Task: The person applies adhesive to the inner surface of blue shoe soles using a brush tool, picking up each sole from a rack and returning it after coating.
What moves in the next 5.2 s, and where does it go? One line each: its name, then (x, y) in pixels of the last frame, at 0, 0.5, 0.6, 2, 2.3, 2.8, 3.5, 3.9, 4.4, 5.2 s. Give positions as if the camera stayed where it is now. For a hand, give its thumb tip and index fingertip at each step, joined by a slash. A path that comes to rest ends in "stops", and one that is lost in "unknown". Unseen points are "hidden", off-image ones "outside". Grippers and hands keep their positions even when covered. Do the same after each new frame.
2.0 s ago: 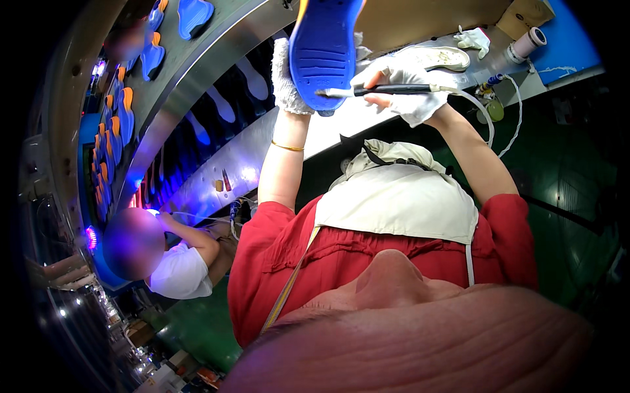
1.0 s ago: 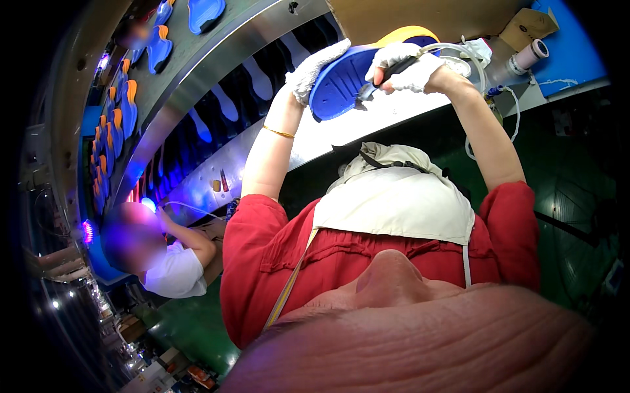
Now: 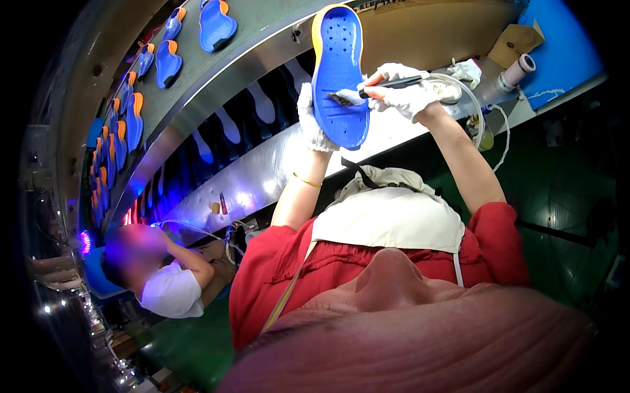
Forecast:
black-handled glue brush with hose: (384, 86) (378, 70) (379, 61) (386, 90) (373, 99) (354, 102) (376, 138) (371, 146) (375, 134) (371, 130)
blue and orange shoe sole: (340, 77) (325, 83) (326, 79) (258, 5) (258, 5) hidden hidden hidden hidden hidden
blue and orange shoe sole: (217, 26) (217, 26) (217, 26) (202, 129) (312, 155) (344, 133) (335, 143) (313, 117) (275, 112) (315, 106)
left hand: (302, 83)/(343, 71) (295, 91)/(330, 79) (295, 86)/(330, 73) (108, 142)/(136, 147) (246, 114)/(299, 93) (289, 110)/(326, 91) (287, 121)/(335, 105) (292, 118)/(335, 103) (242, 139)/(295, 78) (256, 96)/(335, 74)
right hand: (365, 91)/(366, 91) (364, 82)/(361, 73) (367, 68)/(363, 61) (369, 94)/(373, 87) (359, 106)/(363, 96) (337, 106)/(339, 95) (360, 146)/(358, 140) (354, 152)/(352, 144) (366, 137)/(362, 130) (366, 150)/(361, 141)

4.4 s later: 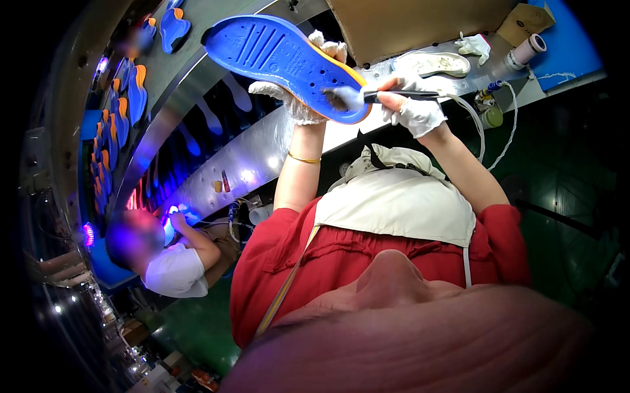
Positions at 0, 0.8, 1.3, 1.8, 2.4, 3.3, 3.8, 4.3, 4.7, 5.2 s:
black-handled glue brush with hose: (390, 95) (386, 92) (381, 92) (400, 66) (382, 67) (375, 129) (385, 98) (363, 121) (375, 99) (364, 106)
blue and orange shoe sole: (287, 67) (335, 60) (333, 65) (297, 47) (359, 99) (328, 86) (330, 74) (299, 57) (302, 60) (308, 56)
left hand: (251, 99)/(307, 37) (266, 54)/(349, 35) (320, 37)/(350, 46) (253, 55)/(296, 28) (311, 73)/(356, 64) (280, 66)/(325, 49) (282, 87)/(330, 55) (252, 88)/(301, 43) (253, 73)/(305, 35) (251, 57)/(302, 35)
right hand: (381, 98)/(376, 91) (380, 112)/(375, 102) (368, 107)/(367, 103) (385, 82)/(387, 73) (364, 73)/(364, 64) (367, 133)/(362, 124) (370, 104)/(371, 97) (347, 124)/(346, 117) (356, 110)/(354, 103) (353, 120)/(352, 112)

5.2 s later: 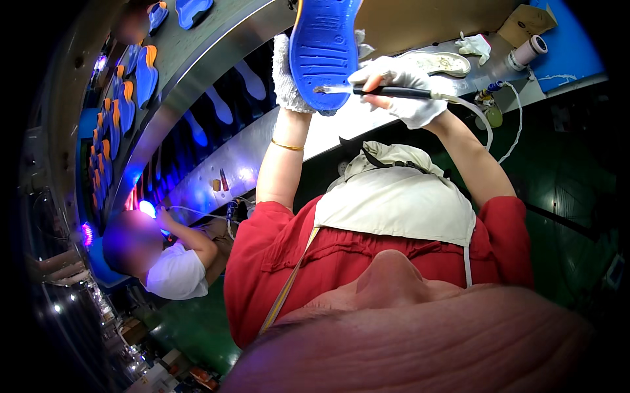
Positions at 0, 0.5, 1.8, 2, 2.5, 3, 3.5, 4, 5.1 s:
black-handled glue brush with hose: (380, 90) (377, 81) (390, 44) (359, 77) (397, 59) (382, 75) (394, 57) (327, 58) (357, 109)
blue and orange shoe sole: (326, 41) (353, 53) (300, 51) (276, 42) outside outside outside outside hidden
blue and orange shoe sole: (193, 10) (193, 10) (193, 10) (193, 10) (193, 10) (188, 10) (250, 138) (308, 114) (313, 114)
left hand: (267, 42)/(320, 23) (313, 31)/(337, 37) (285, 46)/(325, 33) (272, 44)/(321, 25) (296, 6)/outside (215, 25)/(205, 22) (149, 111)/(182, 100) (244, 108)/(286, 71) (263, 102)/(312, 82)
right hand: (369, 104)/(368, 96) (369, 106)/(360, 96) (374, 60)/(374, 54) (352, 78)/(350, 77) (387, 64)/(391, 52) (372, 83)/(373, 67) (385, 59)/(385, 46) (312, 64)/(318, 56) (344, 116)/(344, 108)

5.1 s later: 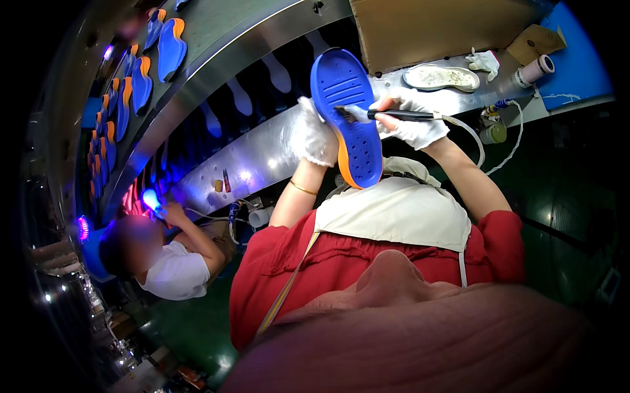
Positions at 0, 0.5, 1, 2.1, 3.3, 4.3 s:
black-handled glue brush with hose: (391, 115) (382, 126) (383, 114) (376, 119) (400, 85) (369, 155)
blue and orange shoe sole: (348, 116) (318, 90) (280, 86) (331, 92) (368, 123) (325, 106)
left hand: (297, 98)/(346, 84) (278, 100)/(345, 69) (247, 118)/(300, 56) (317, 59)/(348, 64) (332, 95)/(375, 88) (279, 89)/(324, 70)
right hand: (378, 120)/(379, 113) (368, 128)/(366, 123) (375, 115)/(374, 110) (367, 138)/(363, 131) (379, 83)/(386, 77) (357, 160)/(358, 154)

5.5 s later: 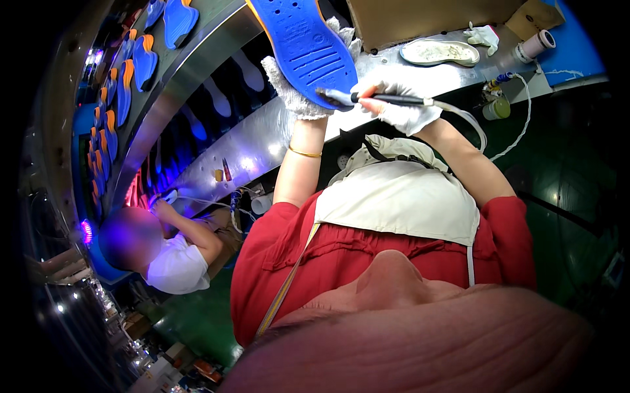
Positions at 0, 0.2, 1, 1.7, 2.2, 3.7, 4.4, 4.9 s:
black-handled glue brush with hose: (378, 98) (384, 86) (365, 107) (383, 78) (374, 111) (381, 92) (382, 78) (381, 94)
blue and orange shoe sole: (307, 41) (309, 42) (320, 40) (365, 55) (328, 39) (317, 59) (331, 67) (343, 73)
left hand: (257, 66)/(302, 25) (263, 60)/(306, 23) (274, 35)/(310, 21) (333, 33)/(353, 41) (281, 42)/(333, 26) (272, 68)/(322, 50) (297, 56)/(329, 50) (315, 55)/(341, 53)
right hand: (362, 105)/(360, 99) (366, 93)/(365, 88) (364, 113)/(358, 110) (374, 99)/(370, 93) (354, 122)/(356, 118) (378, 100)/(370, 94) (369, 89)/(368, 78) (367, 105)/(371, 99)

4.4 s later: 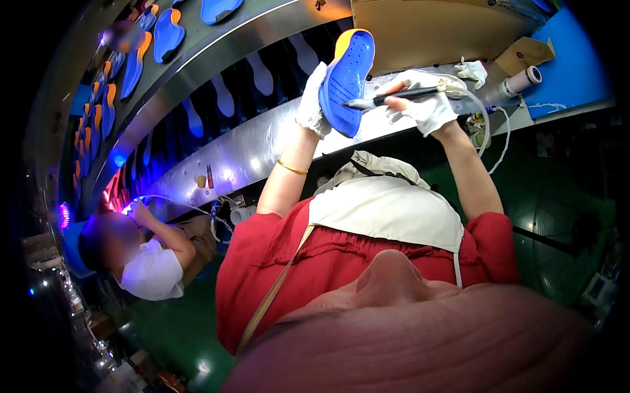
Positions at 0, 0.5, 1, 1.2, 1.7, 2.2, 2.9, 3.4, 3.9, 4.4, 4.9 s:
black-handled glue brush with hose: (399, 95) (398, 108) (411, 118) (400, 161) (425, 80) (417, 82) (383, 81) (378, 125) (387, 127) (386, 122) (385, 116)
blue and orange shoe sole: (346, 82) (358, 88) hidden hidden hidden outside hidden hidden hidden hidden hidden
blue and orange shoe sole: (220, 7) (220, 7) (220, 7) (220, 7) (219, 5) (307, 133) (357, 111) (344, 115) (334, 93) (297, 82) (302, 66)
left hand: (321, 65)/(349, 66) (339, 67)/(360, 70) outside outside (205, 27)/(203, 24) (242, 56)/(277, 68) (301, 87)/(344, 70) (294, 80)/(340, 72) (305, 93)/(355, 84) (254, 106)/(319, 53) (253, 96)/(327, 48)
right hand: (387, 102)/(386, 94) (385, 116)/(388, 111) (411, 155)/(421, 124) (380, 245)/(397, 162) (418, 83)/(417, 77) (408, 83)/(413, 71) (364, 81)/(369, 67) (364, 130)/(368, 125) (374, 131)/(374, 126) (375, 126)/(373, 120) (375, 125)/(376, 118)

